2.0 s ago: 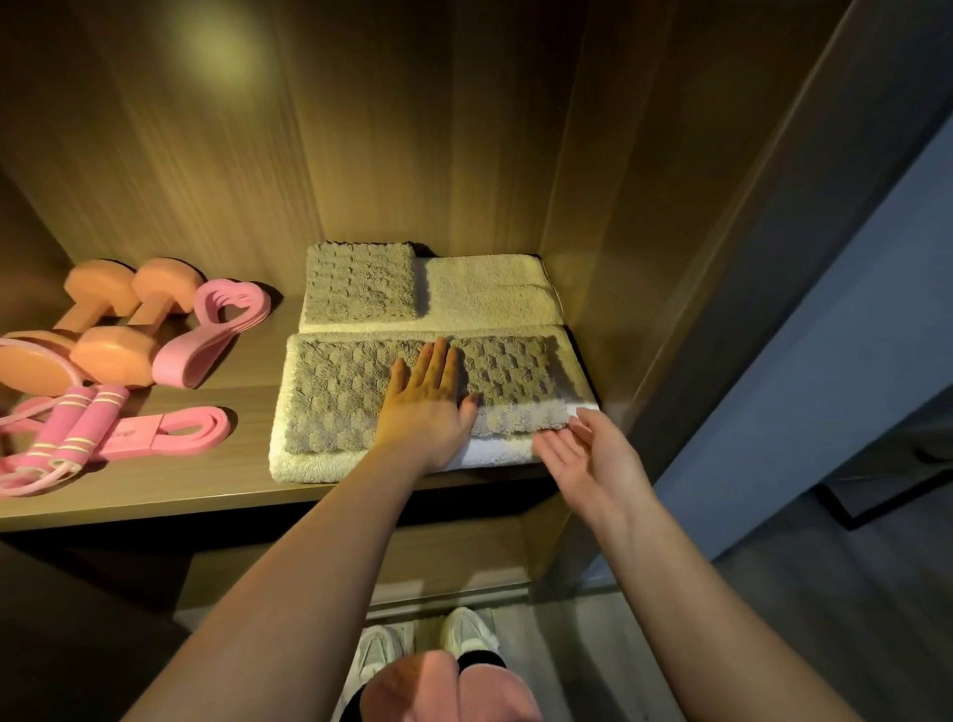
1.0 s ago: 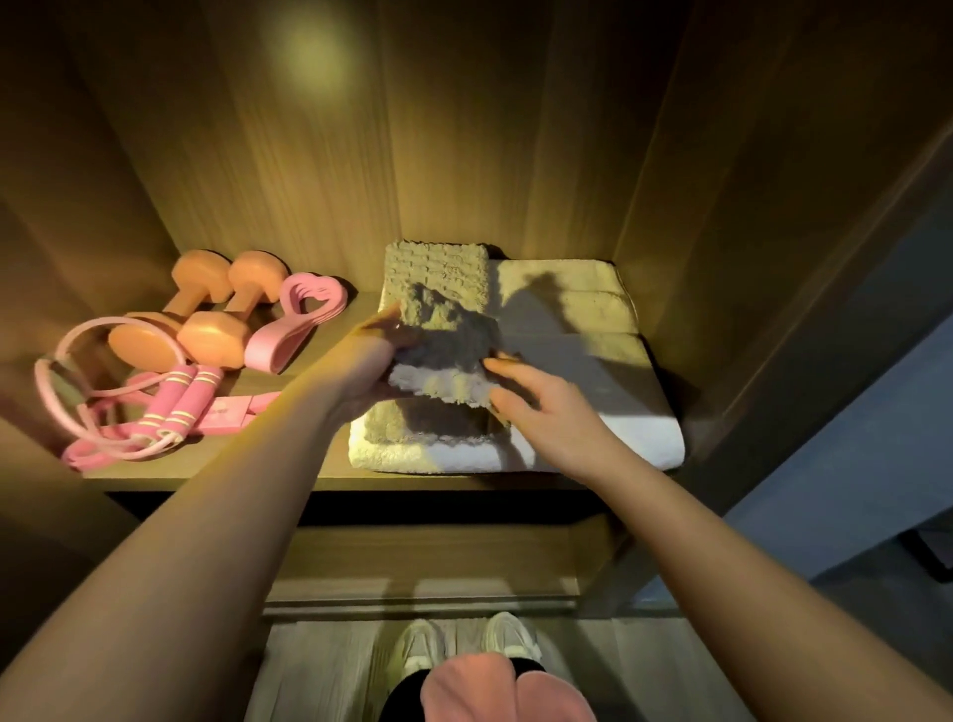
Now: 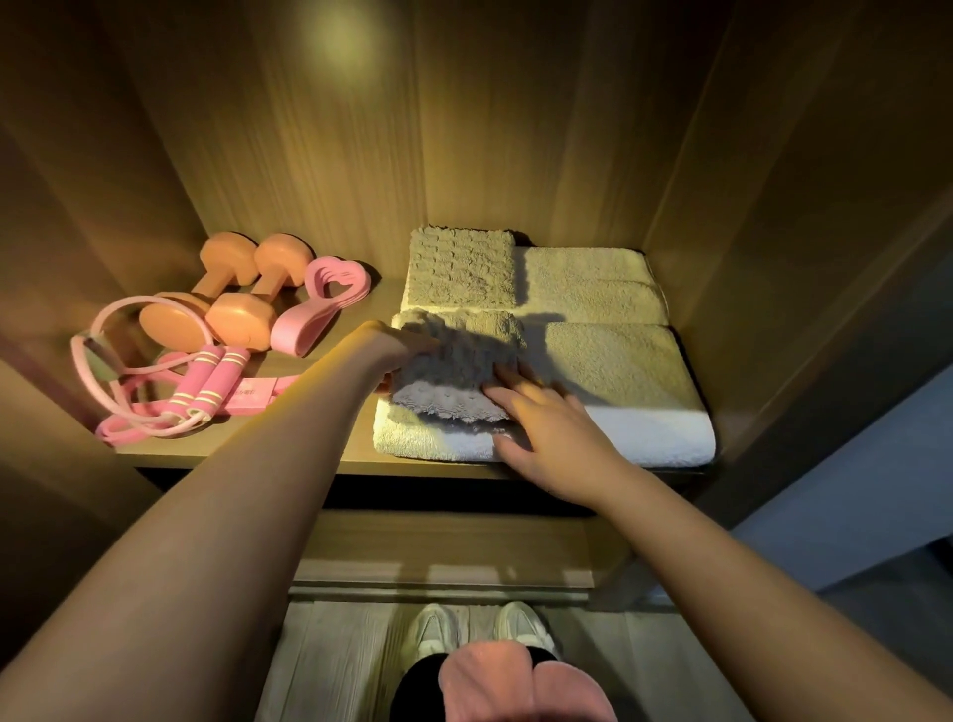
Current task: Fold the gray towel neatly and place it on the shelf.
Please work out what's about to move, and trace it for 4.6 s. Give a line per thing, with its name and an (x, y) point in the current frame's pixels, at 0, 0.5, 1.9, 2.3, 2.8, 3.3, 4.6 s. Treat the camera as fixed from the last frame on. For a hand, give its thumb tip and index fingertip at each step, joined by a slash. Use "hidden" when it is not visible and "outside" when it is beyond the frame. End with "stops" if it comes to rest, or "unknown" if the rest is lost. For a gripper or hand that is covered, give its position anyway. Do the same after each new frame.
gray textured towel: (456, 366) (460, 368) outside (381, 705) (444, 705) outside (459, 721)
left hand: (446, 344)/(408, 362) (446, 304)/(420, 308) (345, 700)/(345, 660) (309, 609)/(332, 627) (283, 710)/(311, 720) (372, 673)/(402, 644) outside/(417, 612)
right hand: (493, 430)/(484, 379) (521, 422)/(517, 351) outside/(603, 693) outside/(509, 662) (549, 680)/(554, 646) outside/(486, 721) (555, 708)/(570, 629)

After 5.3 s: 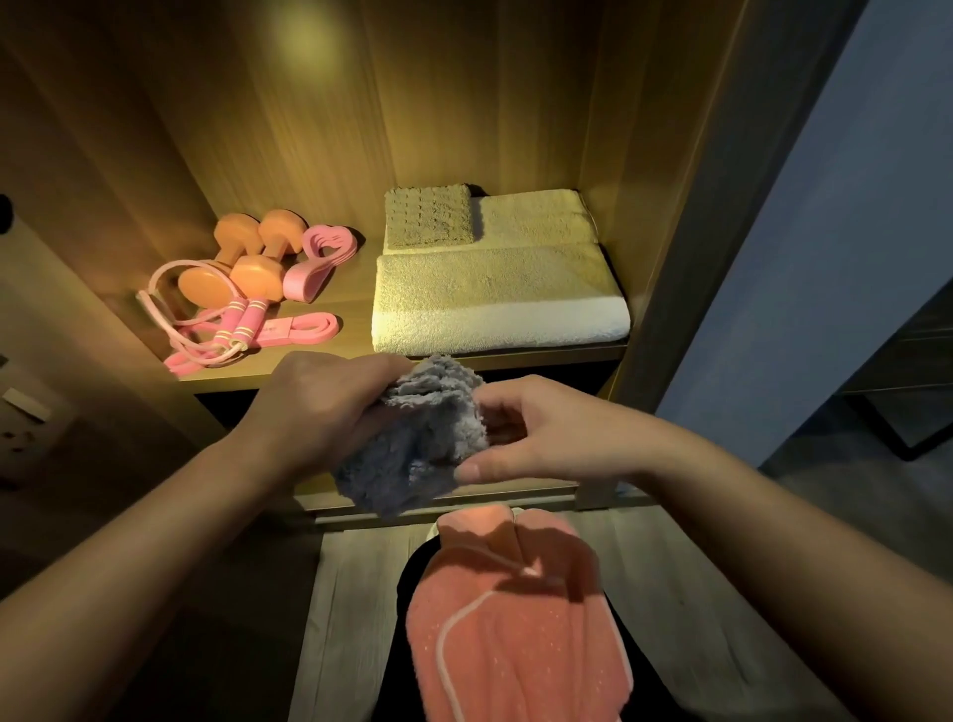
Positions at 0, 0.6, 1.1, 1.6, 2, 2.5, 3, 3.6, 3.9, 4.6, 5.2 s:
gray textured towel: (415, 433) (432, 476) (446, 446) (451, 392) (445, 383) (431, 307) (425, 219) (427, 195) (428, 206) (426, 206) (431, 214)
left hand: (419, 388)/(417, 366) (434, 388)/(443, 364) (442, 384)/(432, 366) (426, 329)/(418, 328) (387, 329)/(383, 329) (378, 254)/(385, 283) (370, 199)/(374, 212) (383, 171)/(390, 178) (390, 187)/(387, 194) (417, 196)/(408, 168) (426, 223)/(413, 199)
right hand: (451, 473)/(442, 442) (463, 500)/(471, 519) (499, 403)/(489, 403) (497, 365)/(472, 368) (495, 354)/(477, 378) (464, 281)/(472, 303) (466, 195)/(468, 214) (465, 178)/(468, 193) (468, 191)/(468, 203) (440, 197)/(441, 170) (443, 219)/(451, 196)

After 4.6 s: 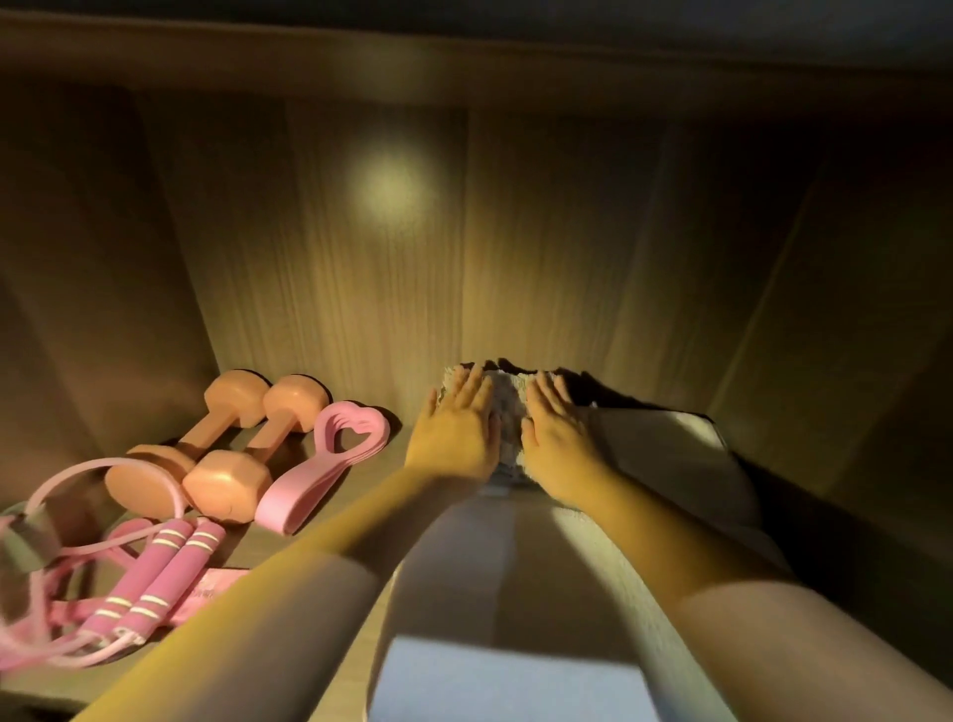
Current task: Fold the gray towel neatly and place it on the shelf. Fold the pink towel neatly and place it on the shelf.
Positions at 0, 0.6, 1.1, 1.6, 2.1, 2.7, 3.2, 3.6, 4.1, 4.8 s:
left hand: (494, 408)/(487, 364) (497, 439)/(483, 397) (490, 503)/(459, 422) outside unknown
right hand: (526, 411)/(531, 371) (521, 435)/(535, 400) (570, 492)/(594, 425) outside unknown

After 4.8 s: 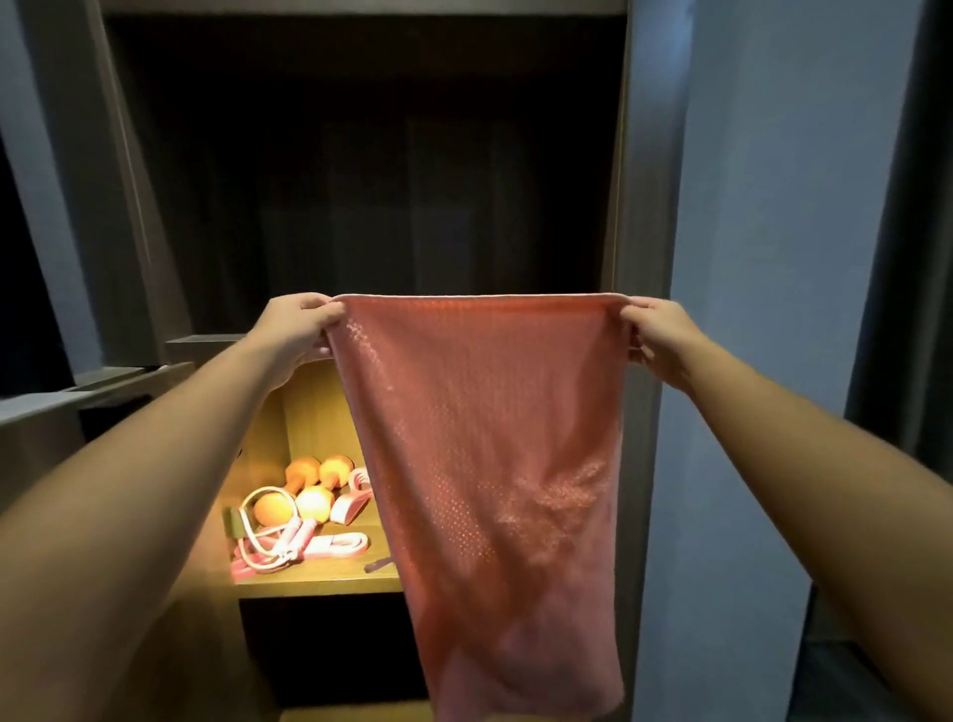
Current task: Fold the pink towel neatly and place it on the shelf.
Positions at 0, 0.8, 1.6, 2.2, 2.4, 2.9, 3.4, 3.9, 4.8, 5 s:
pink towel with white trim: (499, 499) outside outside outside outside outside outside outside outside outside
left hand: (343, 305)/(354, 313) (339, 473)/(364, 472) outside outside outside outside outside outside (365, 708)/(371, 701) (361, 705)/(364, 706)
right hand: (619, 323)/(595, 311) (629, 489)/(656, 506) outside outside outside outside outside (596, 706)/(598, 714) (608, 707)/(591, 716) (602, 718)/(592, 721)

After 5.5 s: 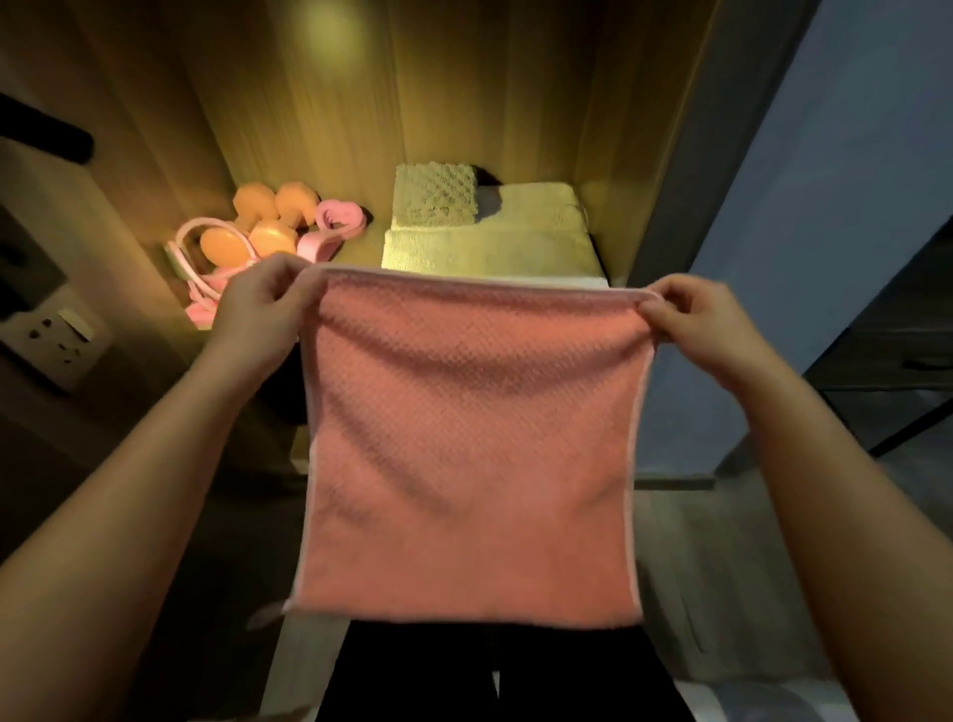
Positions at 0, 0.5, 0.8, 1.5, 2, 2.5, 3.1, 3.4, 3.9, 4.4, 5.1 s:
pink towel with white trim: (474, 450) (495, 315) (479, 377) (483, 475) (490, 581) (483, 538) (488, 541) (491, 576) (488, 590) (479, 477) (473, 483)
left hand: (323, 262)/(334, 280) (307, 202)/(314, 236) (317, 217)/(327, 244) (337, 441)/(344, 465) (343, 530)/(349, 558) (355, 478)/(359, 489) (375, 503)/(375, 518) (367, 520)/(367, 529) (368, 532)/(376, 546) (327, 453)/(310, 413) (305, 417)/(307, 421)
right hand: (639, 300)/(633, 305) (681, 221)/(670, 242) (645, 242)/(632, 262) (638, 435)/(627, 455) (632, 515)/(620, 528) (602, 467)/(594, 476) (584, 485)/(577, 496) (599, 508)/(597, 518) (598, 514)/(593, 537) (641, 435)/(640, 415) (646, 413)/(631, 422)

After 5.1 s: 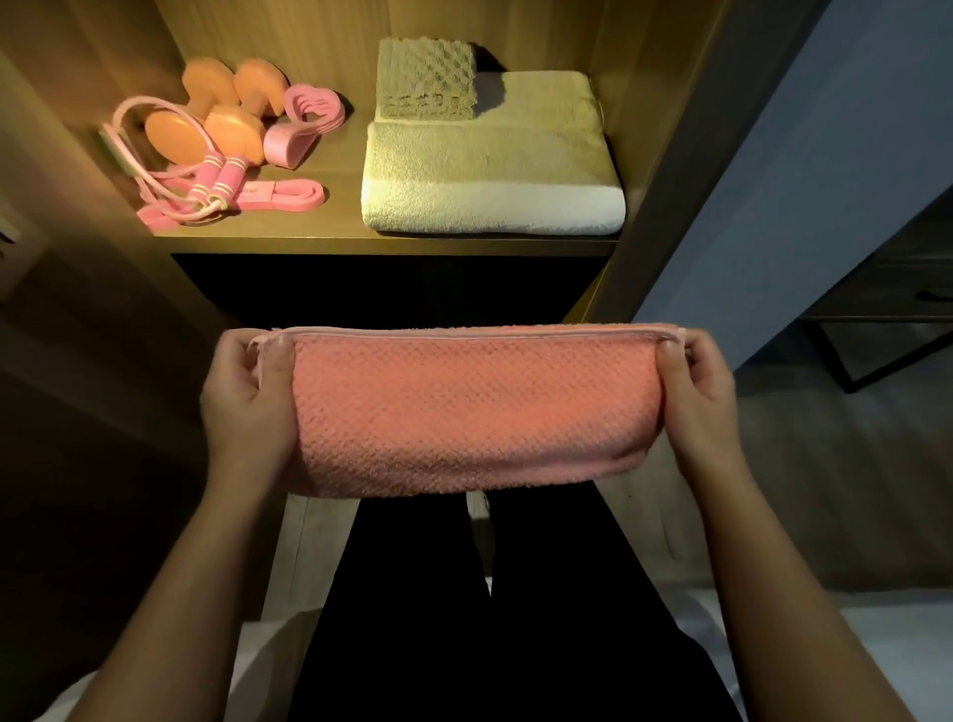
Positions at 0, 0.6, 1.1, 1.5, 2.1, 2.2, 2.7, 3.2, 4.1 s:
pink towel with white trim: (474, 409) (481, 471) (480, 456) (480, 491) (480, 518) (480, 514) (481, 515) (482, 504) (486, 497)
left hand: (281, 333)/(285, 338) (356, 405)/(353, 418) (332, 431)/(329, 446) (339, 487)/(338, 509) (345, 466)/(363, 500) (342, 462)/(346, 482) (359, 438)/(374, 462) (348, 440)/(359, 468) (338, 489)/(346, 520)
right hand: (665, 337)/(648, 346) (601, 407)/(592, 423) (621, 413)/(615, 430) (611, 467)/(615, 493) (609, 441)/(597, 469) (610, 436)/(596, 464) (586, 422)/(574, 449) (601, 430)/(593, 461) (628, 475)/(623, 496)

